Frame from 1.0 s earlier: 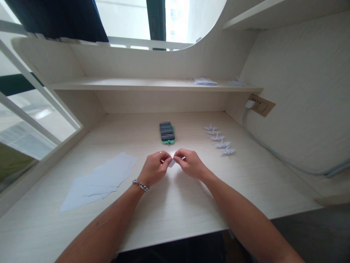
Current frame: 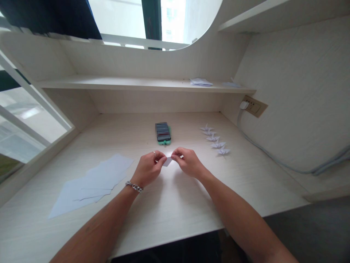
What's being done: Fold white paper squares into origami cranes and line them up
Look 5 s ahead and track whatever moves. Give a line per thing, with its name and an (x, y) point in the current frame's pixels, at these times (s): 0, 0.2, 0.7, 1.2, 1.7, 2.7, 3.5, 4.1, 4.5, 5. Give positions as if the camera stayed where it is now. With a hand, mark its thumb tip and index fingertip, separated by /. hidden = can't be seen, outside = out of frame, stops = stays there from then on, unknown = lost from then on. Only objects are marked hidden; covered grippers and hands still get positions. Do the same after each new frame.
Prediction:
folded white origami paper: (167, 161) (168, 159) (165, 151) (168, 152) (169, 152) (167, 154) (169, 157) (171, 161) stops
left hand: (166, 157)/(166, 161) (166, 156)/(166, 160) (163, 151)/(162, 154) (168, 154)/(166, 156) stops
right hand: (173, 156)/(172, 157) (174, 155)/(173, 158) (173, 152)/(173, 152) (172, 153)/(172, 153) (170, 154)/(174, 152) (166, 163)/(168, 156) (168, 155)/(170, 156) stops

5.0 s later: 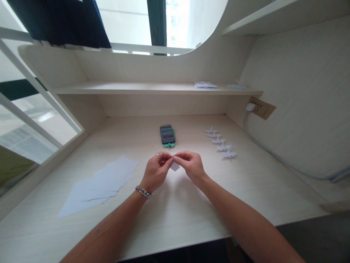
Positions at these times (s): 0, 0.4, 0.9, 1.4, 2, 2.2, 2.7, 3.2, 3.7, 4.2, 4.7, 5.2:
folded white origami paper: (175, 164) (175, 165) (175, 165) (173, 167) (174, 169) (173, 167) (174, 167) (174, 163) (174, 157) (173, 157) (171, 160) (169, 163)
right hand: (173, 158)/(174, 157) (173, 158)/(174, 157) (173, 159)/(177, 156) (172, 162)/(174, 154) (174, 160)/(175, 157) (172, 161)/(174, 154) (172, 164)/(174, 166) (172, 161)/(175, 163) (174, 156)/(176, 162) (172, 158)/(176, 165) (170, 164)/(176, 170) (169, 165)/(174, 170)

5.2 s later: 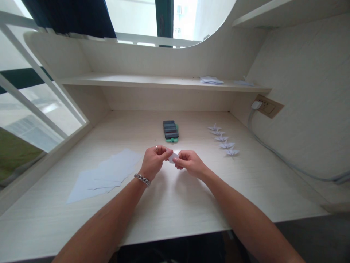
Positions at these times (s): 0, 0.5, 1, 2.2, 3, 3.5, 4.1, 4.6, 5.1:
left hand: (175, 151)/(171, 155) (175, 151)/(172, 156) (170, 145)/(173, 149) (175, 151)/(173, 149) (175, 153)/(172, 147) (173, 149)/(169, 144) (176, 152)/(172, 146) (178, 154)/(172, 147) (178, 155)/(171, 148)
right hand: (173, 158)/(177, 164) (174, 157)/(176, 162) (177, 152)/(178, 156) (177, 155)/(177, 152) (175, 156)/(176, 155) (174, 156)/(178, 157) (174, 156)/(179, 153) (175, 153)/(178, 157) (175, 154)/(177, 158)

